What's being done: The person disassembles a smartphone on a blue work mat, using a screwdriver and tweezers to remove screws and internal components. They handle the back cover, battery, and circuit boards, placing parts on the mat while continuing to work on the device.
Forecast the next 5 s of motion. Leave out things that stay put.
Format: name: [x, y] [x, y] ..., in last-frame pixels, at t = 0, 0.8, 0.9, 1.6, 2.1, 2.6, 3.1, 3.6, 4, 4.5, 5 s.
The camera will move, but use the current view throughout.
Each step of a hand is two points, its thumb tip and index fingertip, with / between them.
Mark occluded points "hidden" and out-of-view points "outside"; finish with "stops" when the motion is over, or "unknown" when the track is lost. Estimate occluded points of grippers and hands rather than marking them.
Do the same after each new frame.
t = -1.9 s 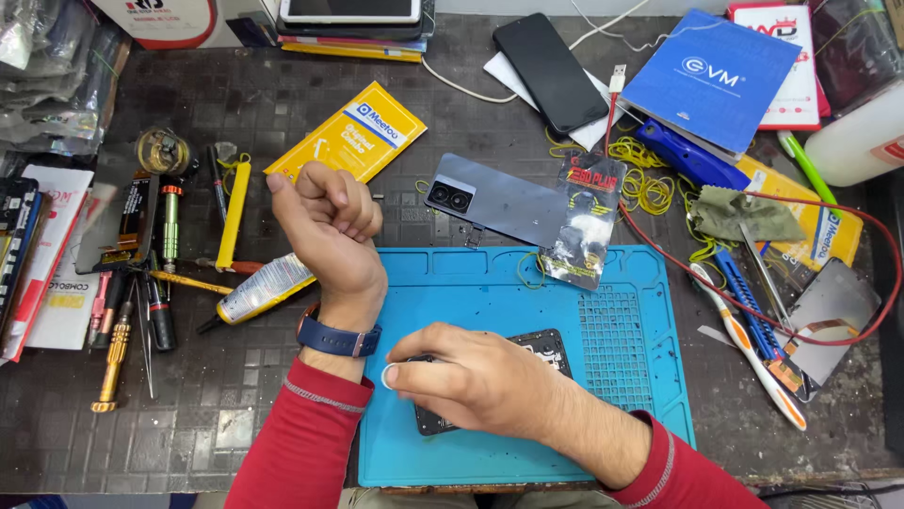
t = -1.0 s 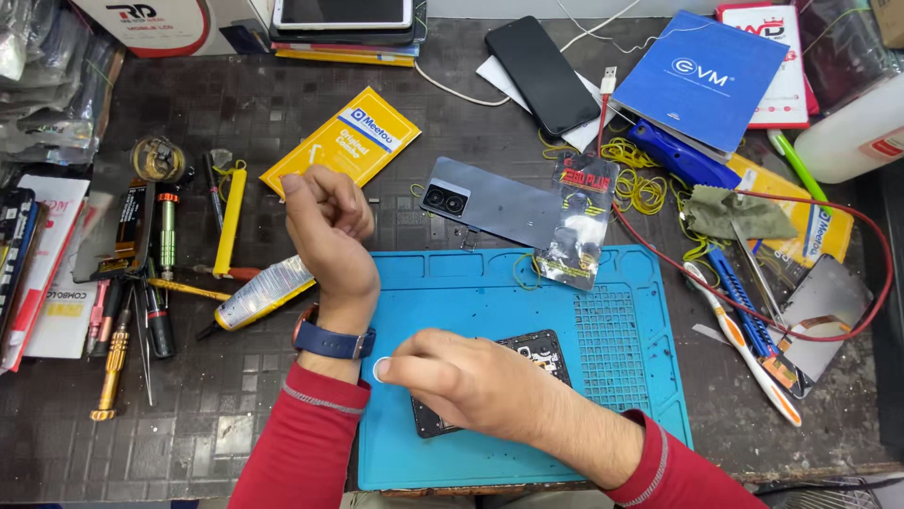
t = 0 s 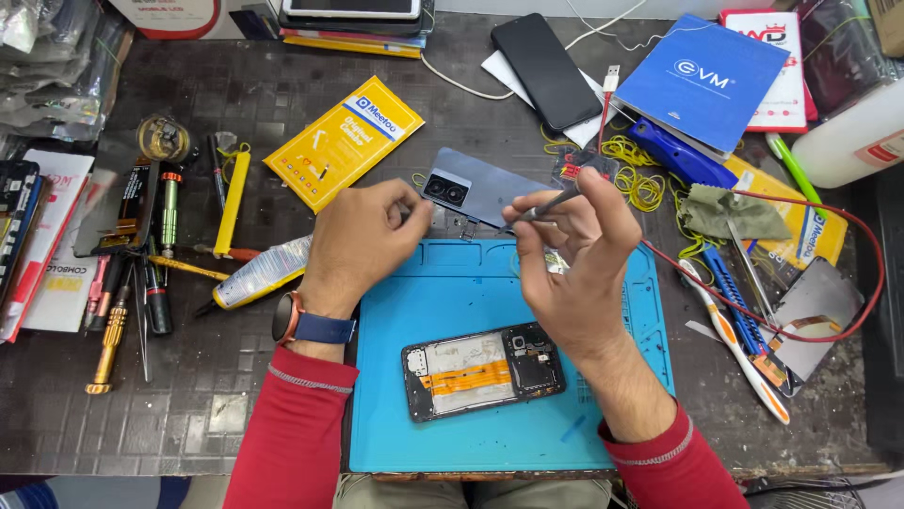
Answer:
silver precision screwdriver: [545, 205] [533, 222] [525, 228] [504, 237] [506, 236] [512, 219] [567, 207] [588, 230] [605, 238] [604, 243] [603, 247]
left hand: [430, 208]/[415, 211] [425, 231]/[415, 228] [421, 232]/[414, 229] [419, 237]/[416, 230] [416, 199]/[418, 214] [453, 248]/[452, 226] [471, 237]/[463, 232] [482, 225]/[479, 273] [491, 231]/[508, 279] [494, 232]/[508, 276] [492, 232]/[497, 282]
right hand: [520, 227]/[582, 174] [507, 233]/[557, 205] [502, 233]/[546, 218] [492, 238]/[520, 226] [492, 234]/[519, 224] [528, 211]/[560, 195] [591, 191]/[629, 167] [558, 241]/[653, 167] [565, 247]/[684, 186] [564, 250]/[670, 205] [564, 253]/[661, 215]

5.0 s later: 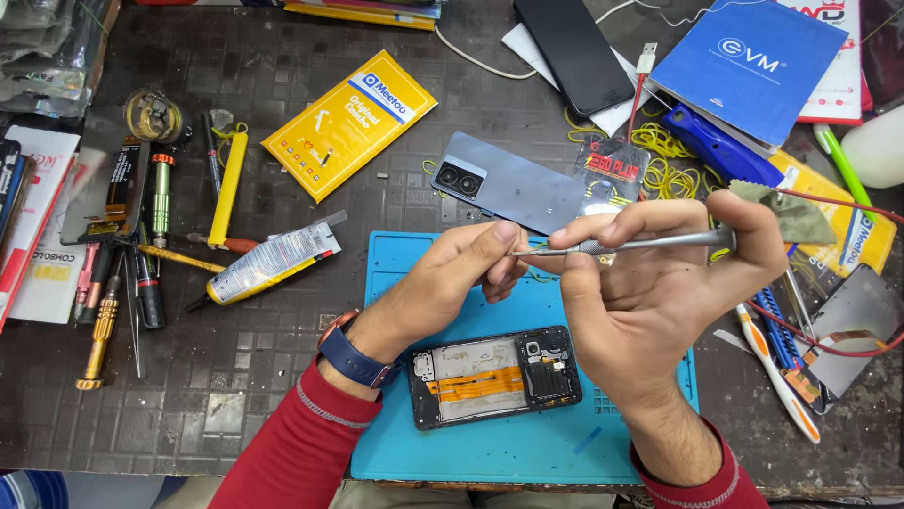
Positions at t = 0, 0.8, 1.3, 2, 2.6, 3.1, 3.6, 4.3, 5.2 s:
silver precision screwdriver: [624, 246] [613, 259] [618, 238] [651, 187] [656, 189] [634, 197] [625, 212] [639, 215] [629, 223]
left hand: [502, 225]/[506, 278] [506, 226]/[507, 273] [470, 200]/[498, 271] [444, 176]/[489, 229] [509, 216]/[528, 218] [523, 229]/[536, 238] [502, 212]/[510, 259] [502, 211]/[512, 252] [507, 214]/[519, 249]
right hand: [580, 251]/[694, 214] [556, 255]/[675, 211] [572, 244]/[693, 203] [631, 193]/[727, 126] [638, 185]/[728, 124] [612, 196]/[703, 123] [572, 231]/[711, 167] [595, 227]/[729, 183] [572, 230]/[701, 201]

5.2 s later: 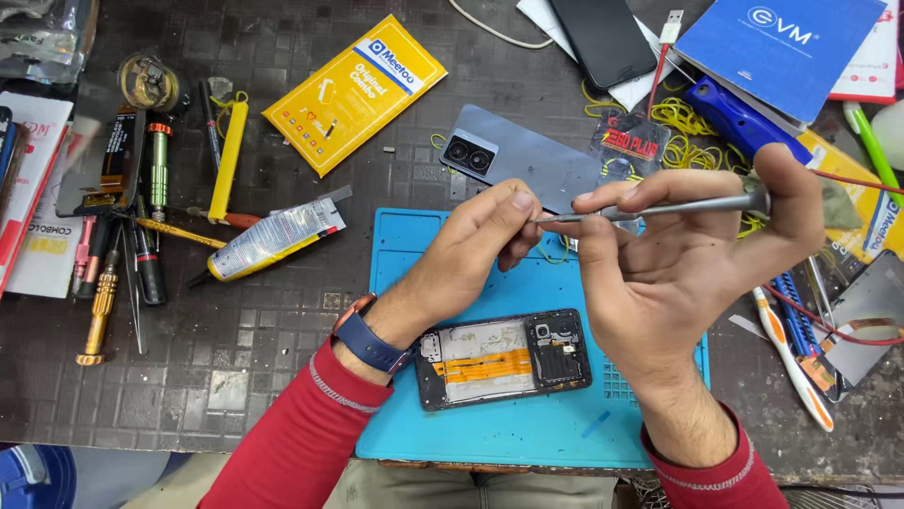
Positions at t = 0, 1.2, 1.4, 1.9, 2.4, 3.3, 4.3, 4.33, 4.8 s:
silver precision screwdriver: [655, 209] [651, 211] [652, 215] [645, 219] [649, 208] [728, 195] [699, 382] [690, 393] [669, 409]
right hand: [591, 214]/[741, 186] [591, 214]/[733, 183] [586, 215]/[719, 186] [587, 221]/[714, 189] [590, 211]/[733, 174] [723, 189]/[799, 155] [642, 381]/[807, 351] [640, 387]/[798, 358] [616, 401]/[742, 387]

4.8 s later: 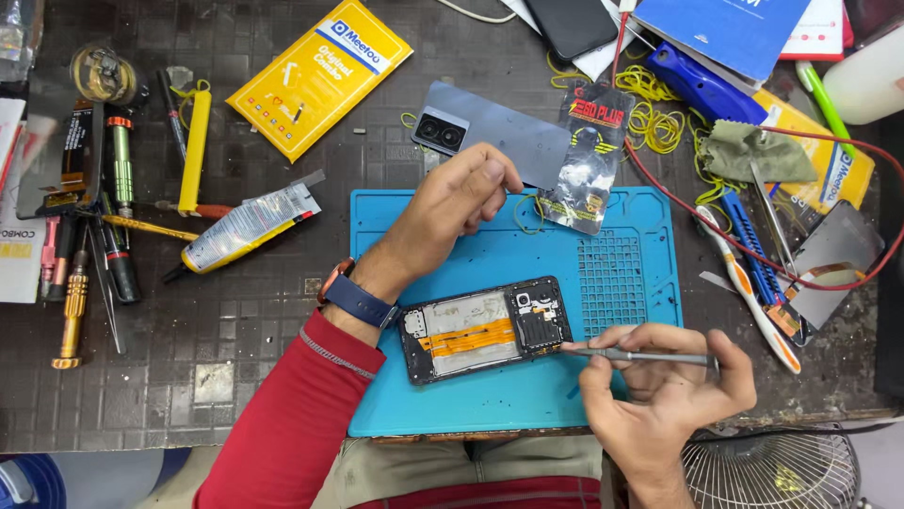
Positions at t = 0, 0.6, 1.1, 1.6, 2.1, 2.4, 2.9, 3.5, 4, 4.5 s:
silver precision screwdriver: [640, 356] [633, 365] [616, 378] [589, 359] [591, 362] [591, 360] [739, 229] [692, 105] [630, 110] [570, 135]
left hand: [493, 165]/[514, 191] [490, 161]/[515, 194] [486, 157]/[517, 193] [482, 158]/[515, 195] [482, 159]/[516, 193] [479, 158]/[516, 194] [467, 148]/[510, 192] [325, 88]/[374, 120] [357, 96]/[378, 128] [395, 107]/[400, 141]
right hand: [592, 356]/[704, 327] [588, 358]/[680, 346] [572, 363]/[644, 363] [572, 361]/[618, 343] [572, 360]/[621, 343] [577, 362]/[620, 337] [718, 265]/[867, 220] [700, 96]/[709, 51] [638, 120]/[632, 111] [556, 169]/[579, 136]

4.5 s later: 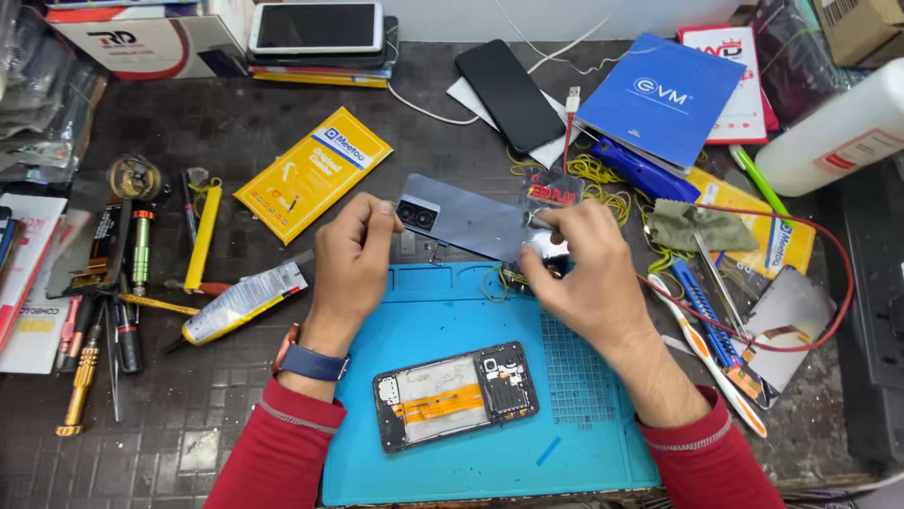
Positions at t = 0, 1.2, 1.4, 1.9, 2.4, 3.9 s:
silver precision screwdriver: [537, 222] [522, 252] [523, 252] [521, 251] [519, 233] [515, 307]
phone back cover, blue-grey outside and black inside: [462, 219] [463, 218] [462, 219] [462, 221] [472, 219] [442, 226]
left hand: [387, 204]/[392, 230] [384, 206]/[404, 236] [380, 204]/[403, 235] [378, 205]/[405, 237] [371, 207]/[406, 232] [405, 234]/[425, 236]
right hand: [528, 250]/[544, 222] [510, 268]/[517, 220] [509, 268]/[517, 223] [506, 273]/[516, 210] [503, 279]/[514, 204] [505, 311]/[506, 270]

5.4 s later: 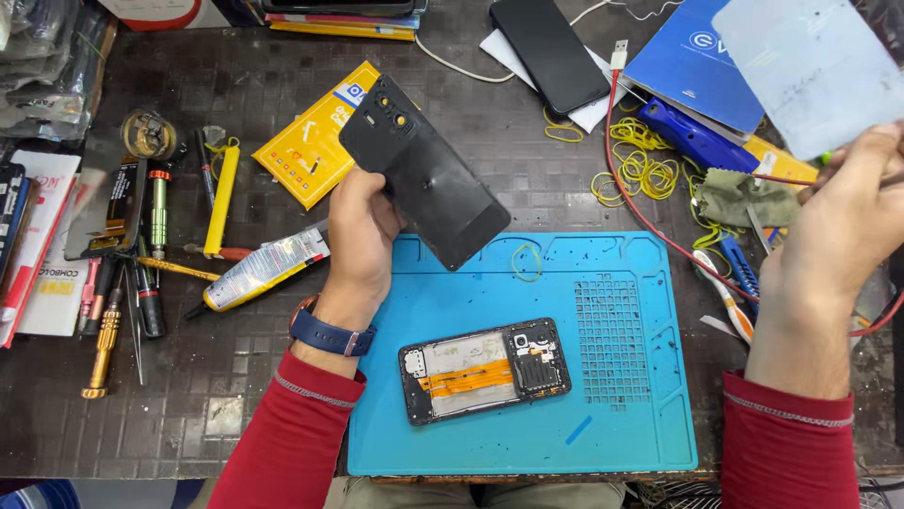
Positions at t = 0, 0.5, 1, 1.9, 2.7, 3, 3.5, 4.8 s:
silver precision screwdriver: hidden [636, 226] [644, 251] [622, 258] [599, 262] [589, 266] [585, 257] [633, 250]
phone back cover, blue-grey outside and black inside: [424, 173] [502, 247] [549, 311] [550, 343] [561, 346] [555, 349] [547, 342] [567, 336]
shiny Zero Plus film with pale blue back: [808, 68] [725, 94] stops
left hand: [373, 175]/[402, 154] [464, 217]/[447, 258] [509, 271]/[516, 260] [506, 262]/[496, 255] [501, 265]/[493, 260] [501, 275]/[493, 264] [499, 264]/[490, 259] [473, 242]/[470, 251]
right hand: [884, 134]/[854, 141] [590, 220]/[568, 230] [570, 263]/[582, 279] [559, 276]/[581, 298] [550, 264]/[574, 289] [545, 261]/[570, 290] [547, 253]/[565, 286] [583, 242]/[586, 279]

